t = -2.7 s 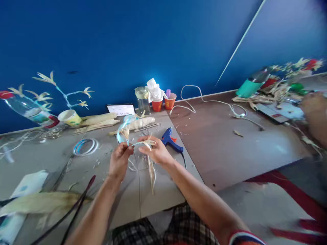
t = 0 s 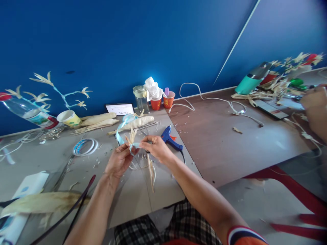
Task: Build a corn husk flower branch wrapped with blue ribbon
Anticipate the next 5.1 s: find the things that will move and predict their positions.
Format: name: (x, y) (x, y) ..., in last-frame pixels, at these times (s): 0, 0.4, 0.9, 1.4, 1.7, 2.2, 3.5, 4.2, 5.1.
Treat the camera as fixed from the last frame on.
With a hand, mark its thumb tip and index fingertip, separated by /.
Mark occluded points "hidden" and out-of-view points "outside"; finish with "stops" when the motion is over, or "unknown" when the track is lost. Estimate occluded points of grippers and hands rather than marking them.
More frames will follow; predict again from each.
corn husk flower branch with blue ribbon: (132, 146) (127, 145) (126, 145) (124, 145) (122, 147) (122, 147) (120, 146) stops
blue hot glue gun: (169, 137) (169, 137) (168, 142) (165, 140) (180, 132) (142, 150) (140, 151) stops
left hand: (134, 146)/(132, 146) (131, 147)/(128, 146) (129, 147)/(126, 146) (129, 148)/(124, 148) (128, 148)/(124, 148) (124, 147)/(121, 146) (125, 144)/(123, 146) stops
right hand: (139, 143)/(140, 146) (153, 130)/(152, 129) (172, 134)/(172, 131) (170, 145)/(169, 137) (176, 139)/(171, 133) (145, 160)/(144, 151) (146, 161)/(144, 157) stops

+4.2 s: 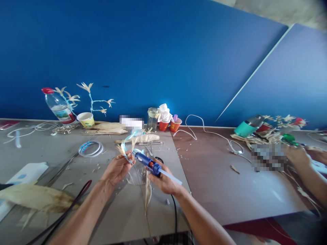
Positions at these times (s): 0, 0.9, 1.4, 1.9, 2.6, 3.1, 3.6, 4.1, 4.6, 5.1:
corn husk flower branch with blue ribbon: (128, 155) (128, 155) (126, 154) (128, 155) (129, 156) (132, 158) (128, 163) (133, 158) (135, 155) (134, 158)
blue hot glue gun: (150, 164) (150, 164) (160, 160) (165, 154) (169, 156) stops
left hand: (133, 154)/(130, 158) (133, 154)/(130, 158) (131, 154)/(129, 156) (132, 157)/(129, 155) (134, 158)/(132, 159) (135, 159)/(134, 159) (134, 161)/(135, 155) (138, 160)/(136, 155) (140, 160)/(137, 157) (137, 157)/(137, 158)
right hand: (148, 177)/(146, 169) (148, 177)/(147, 171) (157, 171)/(156, 164) (166, 161)/(168, 153) (147, 152)/(144, 148) (137, 154)/(140, 154) (138, 152)/(138, 154) (140, 151)/(142, 153) (133, 153)/(136, 154) (136, 152)/(139, 155)

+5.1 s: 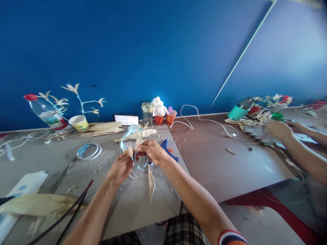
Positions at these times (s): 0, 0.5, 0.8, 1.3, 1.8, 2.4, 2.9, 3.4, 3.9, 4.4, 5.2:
corn husk flower branch with blue ribbon: (133, 154) (133, 153) (132, 155) (132, 156) (135, 153) (135, 151) (137, 151) (135, 151) (128, 153) (125, 151) (128, 149)
left hand: (136, 153)/(136, 154) (139, 152)/(139, 149) (135, 152)/(135, 149) (137, 153)/(135, 152) (137, 152)/(136, 152) (135, 151)/(135, 150) (138, 154)/(134, 152) (139, 152)/(137, 149) (132, 152)/(130, 149) (128, 148)/(122, 148) (129, 149)/(126, 150)
right hand: (134, 148)/(138, 151) (134, 149)/(138, 151) (130, 154)/(134, 155) (133, 155)/(134, 155) (135, 157)/(132, 156) (136, 152)/(136, 152) (138, 153)/(137, 154) (138, 150)/(136, 153) (139, 145)/(142, 147) (140, 149)/(139, 152) (129, 157)/(133, 159)

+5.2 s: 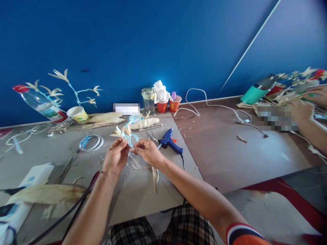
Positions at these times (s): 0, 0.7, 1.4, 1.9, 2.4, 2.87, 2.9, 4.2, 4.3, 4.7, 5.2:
corn husk flower branch with blue ribbon: (127, 141) (127, 141) (131, 144) (131, 142) (131, 144) (131, 144) (131, 144) (135, 144) stops
left hand: (129, 140)/(126, 141) (127, 140)/(122, 142) (130, 141)/(125, 143) (132, 142)/(128, 144) (130, 142)/(126, 143) (131, 142)/(127, 143) (131, 142)/(127, 143) (135, 144)/(130, 145) (135, 145)/(131, 145) (136, 146)/(131, 146) (134, 144)/(128, 144)
right hand: (128, 150)/(134, 150) (130, 147)/(133, 152) (133, 149)/(132, 154) (129, 147)/(133, 156) (128, 148)/(136, 150) (129, 148)/(137, 149) (129, 148)/(137, 148) (133, 148)/(138, 148) stops

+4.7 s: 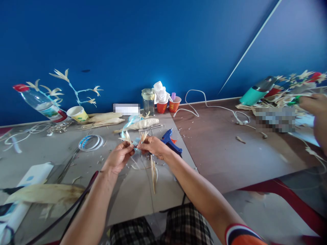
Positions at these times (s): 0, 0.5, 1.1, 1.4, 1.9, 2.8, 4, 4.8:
corn husk flower branch with blue ribbon: (135, 144) (133, 144) (131, 142) (131, 141) (126, 142) (124, 140) (130, 142) (134, 141)
left hand: (135, 146)/(130, 146) (133, 144)/(128, 144) (131, 143)/(125, 144) (131, 143)/(127, 144) (132, 143)/(128, 145) (130, 142)/(131, 143) (135, 144)/(134, 144) (138, 143)/(139, 144)
right hand: (133, 147)/(139, 147) (134, 146)/(139, 147) (149, 128)/(149, 130) (145, 128)/(143, 129) (133, 141)/(132, 143) (131, 138)/(133, 141) (139, 147)/(140, 150) (136, 142)/(137, 147)

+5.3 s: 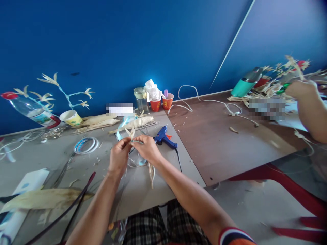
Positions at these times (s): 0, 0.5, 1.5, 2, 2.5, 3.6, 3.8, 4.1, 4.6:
left hand: (134, 142)/(134, 139) (131, 141)/(134, 138) (133, 141)/(133, 141) (133, 144)/(133, 143) (132, 141)/(132, 144) (135, 142)/(131, 139) (129, 141)/(133, 143) (132, 145)/(132, 144) (130, 142)/(128, 145)
right hand: (133, 142)/(132, 142) (132, 140)/(134, 144) (133, 148)/(133, 147) (134, 147)/(133, 150) (134, 148)/(134, 149) (133, 149)/(131, 152) (133, 148)/(131, 150) (131, 149)/(131, 151) (135, 147)/(132, 151)

